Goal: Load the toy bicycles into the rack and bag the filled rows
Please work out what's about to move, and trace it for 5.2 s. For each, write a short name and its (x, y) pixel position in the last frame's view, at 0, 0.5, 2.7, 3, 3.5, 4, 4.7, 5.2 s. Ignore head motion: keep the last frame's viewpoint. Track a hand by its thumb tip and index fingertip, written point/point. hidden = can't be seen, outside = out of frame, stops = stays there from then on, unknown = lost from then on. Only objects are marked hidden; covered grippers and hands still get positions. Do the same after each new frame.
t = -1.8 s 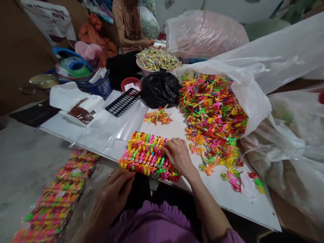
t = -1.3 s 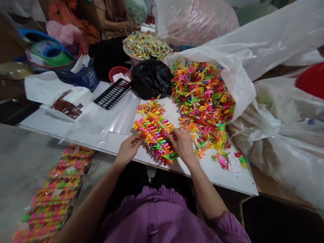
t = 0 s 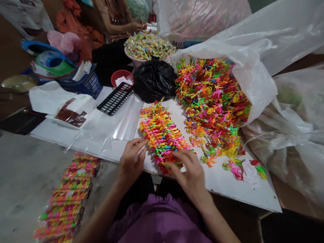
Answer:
rack filled with colorful toy bicycles: (163, 140) (160, 141) (157, 137) stops
clear plastic bag: (119, 124) (119, 124) (124, 127) (119, 129) outside (61, 85) (167, 99) (97, 92)
left hand: (144, 150)/(148, 141) (148, 161)/(145, 145) (129, 110)/(126, 106) (128, 111)/(125, 107) unknown
right hand: (173, 161)/(173, 153) (178, 151)/(178, 141) unknown

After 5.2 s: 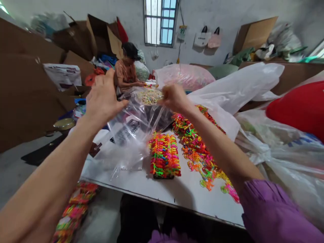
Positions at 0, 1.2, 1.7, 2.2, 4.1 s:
rack filled with colorful toy bicycles: (165, 156) (165, 169) (162, 204) (162, 207) (183, 137)
clear plastic bag: (137, 128) (165, 141) (163, 159) (160, 157) (186, 129)
left hand: (135, 100)/(128, 84) (152, 147)/(153, 145) (154, 166)/(154, 167) (147, 165)/(150, 166) (152, 103)/(150, 113)
right hand: (157, 96)/(163, 97) (180, 151)/(176, 148) (174, 171)/(172, 164) (171, 164)/(170, 165) (211, 121)/(212, 125)

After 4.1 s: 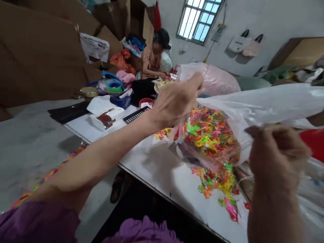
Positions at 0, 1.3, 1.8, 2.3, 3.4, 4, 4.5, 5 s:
rack filled with colorful toy bicycles: (202, 138) (156, 159) (156, 159) (185, 148) (184, 151) (174, 155) stops
clear plastic bag: (205, 132) (152, 166) (152, 166) (188, 150) (187, 153) (172, 165) (171, 163) (174, 160)
small white paper label: hidden hidden (258, 211) hidden (197, 160) hidden hidden hidden
right hand: (252, 130)/(251, 135) (246, 213)/(247, 207) (264, 210)/(261, 212) (247, 190)/(231, 178) (206, 160)/(200, 157) (203, 210)/(197, 196) (187, 210)/(181, 198) (189, 201)/(183, 187)

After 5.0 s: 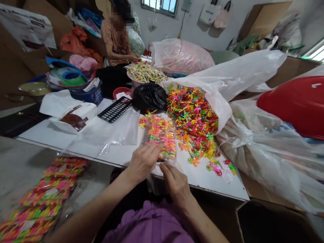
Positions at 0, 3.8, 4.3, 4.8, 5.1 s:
rack filled with colorful toy bicycles: (160, 138) hidden (56, 161) hidden hidden
clear plastic bag: (160, 144) hidden (56, 162) hidden hidden

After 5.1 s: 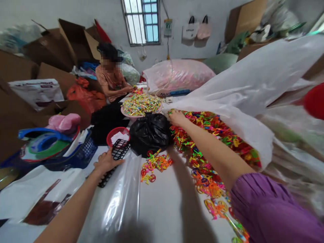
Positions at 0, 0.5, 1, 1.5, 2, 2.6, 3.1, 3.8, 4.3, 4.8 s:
black plastic slotted rack: (112, 162) (132, 197) outside outside outside outside outside (185, 232) (183, 228) (184, 224)
green and yellow toy bicycle: hidden hidden hidden (159, 201) outside outside outside stops
left hand: (125, 159)/(113, 148) (145, 232)/(151, 183) outside/(179, 224) (163, 180)/(151, 163) outside outside outside outside/(153, 240) outside/(153, 239) outside/(153, 238)
right hand: (171, 123)/(171, 120) (181, 149)/(178, 148) (157, 153)/(157, 154) (171, 178)/(171, 175) (181, 231)/(180, 226) (170, 234)/(167, 230) (170, 161)/(168, 162) outside outside outside

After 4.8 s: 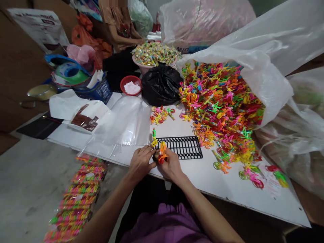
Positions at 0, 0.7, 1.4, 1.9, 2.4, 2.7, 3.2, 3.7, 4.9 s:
black plastic slotted rack: (179, 148) (178, 148) (175, 148) (182, 148) (180, 154) (183, 147) (180, 151) (178, 159) (178, 141)
green and yellow toy bicycle: (154, 138) (154, 138) (154, 138) (159, 134) (159, 133) (158, 132) (158, 130) (155, 143) (152, 135)
orange toy bicycle: (163, 153) (155, 156) (160, 153) stops
green and yellow toy bicycle with red wheels: (171, 113) (171, 113) (172, 111) (169, 143) (165, 154) (161, 138) (159, 137) (158, 146) (155, 136)
pink and yellow toy bicycle: hidden hidden hidden hidden hidden hidden hidden (161, 112) (158, 153)
left hand: (155, 159)/(156, 150) (153, 160)/(156, 151) (150, 142)/(148, 132) (158, 138)/(158, 138) (158, 138)/(158, 136) (159, 139)/(159, 137) (160, 140)/(163, 139) (157, 153)/(163, 150) (157, 159)/(157, 152)
right hand: (159, 156)/(157, 156) (158, 160)/(155, 159) (175, 115)/(175, 115) (169, 147)/(167, 145) (165, 156)/(164, 156) (161, 141)/(160, 140) (160, 144)/(158, 142) (166, 114)/(163, 113) (162, 160)/(157, 158)

